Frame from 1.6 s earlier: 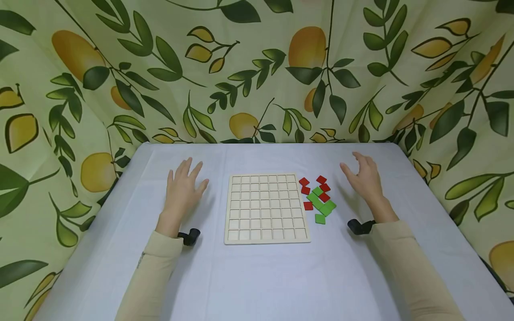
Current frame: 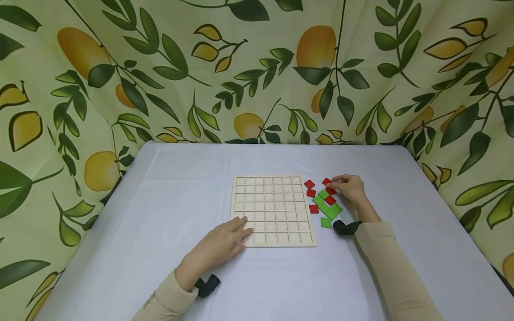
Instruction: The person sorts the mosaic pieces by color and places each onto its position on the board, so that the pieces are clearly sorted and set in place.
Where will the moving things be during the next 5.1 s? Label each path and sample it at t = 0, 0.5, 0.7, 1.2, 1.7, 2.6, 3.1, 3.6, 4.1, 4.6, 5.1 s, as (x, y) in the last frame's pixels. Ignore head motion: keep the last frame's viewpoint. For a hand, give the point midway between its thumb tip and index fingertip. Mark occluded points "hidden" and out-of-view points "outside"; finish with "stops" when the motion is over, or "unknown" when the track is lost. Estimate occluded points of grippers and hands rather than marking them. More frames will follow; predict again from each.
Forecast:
red square mosaic tile: (327, 182) (327, 181) (327, 181) (326, 181) (317, 184) (303, 187) (297, 188) (288, 188) (279, 188) (269, 190) (260, 193)
right hand: (335, 183) (334, 184) (335, 183) (334, 183) (323, 186) (310, 189) (304, 190) (293, 190) (284, 191) (275, 193) (265, 196)

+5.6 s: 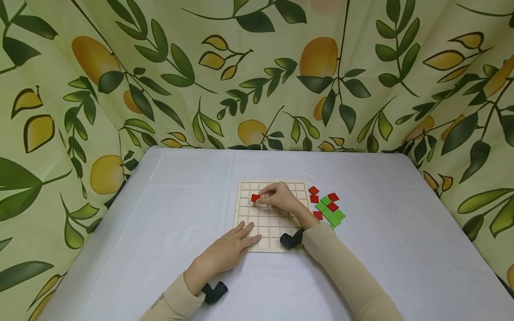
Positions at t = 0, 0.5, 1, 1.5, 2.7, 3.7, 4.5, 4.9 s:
red square mosaic tile: (255, 198) (251, 199) (246, 200) stops
right hand: (259, 201) (255, 201) (251, 202) (248, 203) (250, 204) (267, 205) (281, 203) (290, 201)

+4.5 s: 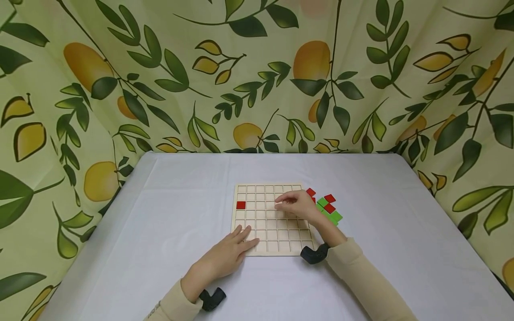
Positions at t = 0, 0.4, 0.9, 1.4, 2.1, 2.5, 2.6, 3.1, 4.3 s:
right hand: (278, 206) (286, 204) (298, 201) (308, 199) (316, 212) (318, 217) stops

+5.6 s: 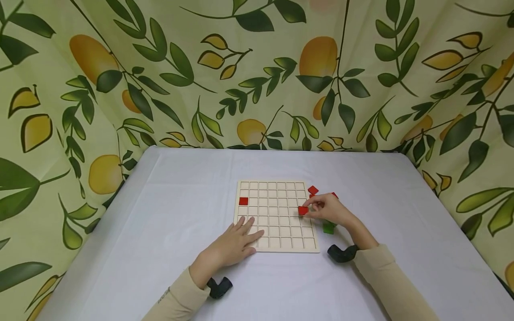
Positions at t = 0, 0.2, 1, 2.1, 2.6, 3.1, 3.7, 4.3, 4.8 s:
red square mosaic tile: (303, 210) (301, 209) (290, 205) (276, 199) (270, 198) (264, 199) (257, 200) stops
right hand: (308, 215) (305, 214) (294, 209) (279, 203) (273, 202) (266, 202) (260, 202) (256, 202) (256, 203)

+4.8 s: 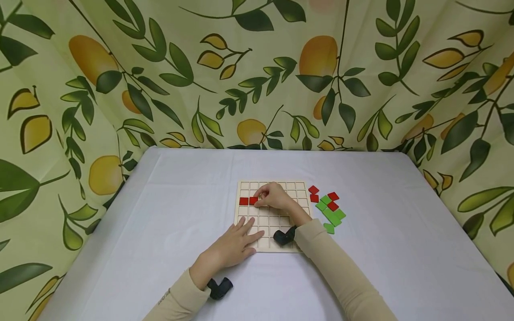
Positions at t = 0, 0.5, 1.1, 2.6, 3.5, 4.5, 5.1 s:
right hand: (256, 203) (257, 203) (261, 202) (293, 202) (317, 199) (338, 196) (340, 197)

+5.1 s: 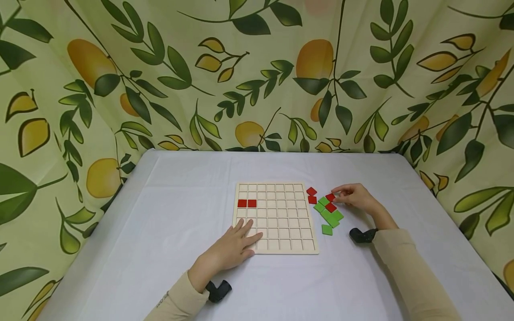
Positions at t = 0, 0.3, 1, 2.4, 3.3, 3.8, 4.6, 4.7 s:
red square mosaic tile: (330, 197) (330, 197) (331, 198) (327, 196) (319, 196) (314, 198) (309, 201) (308, 201)
right hand: (337, 198) (337, 198) (338, 199) (334, 198) (326, 198) (322, 201) (316, 204) (315, 204)

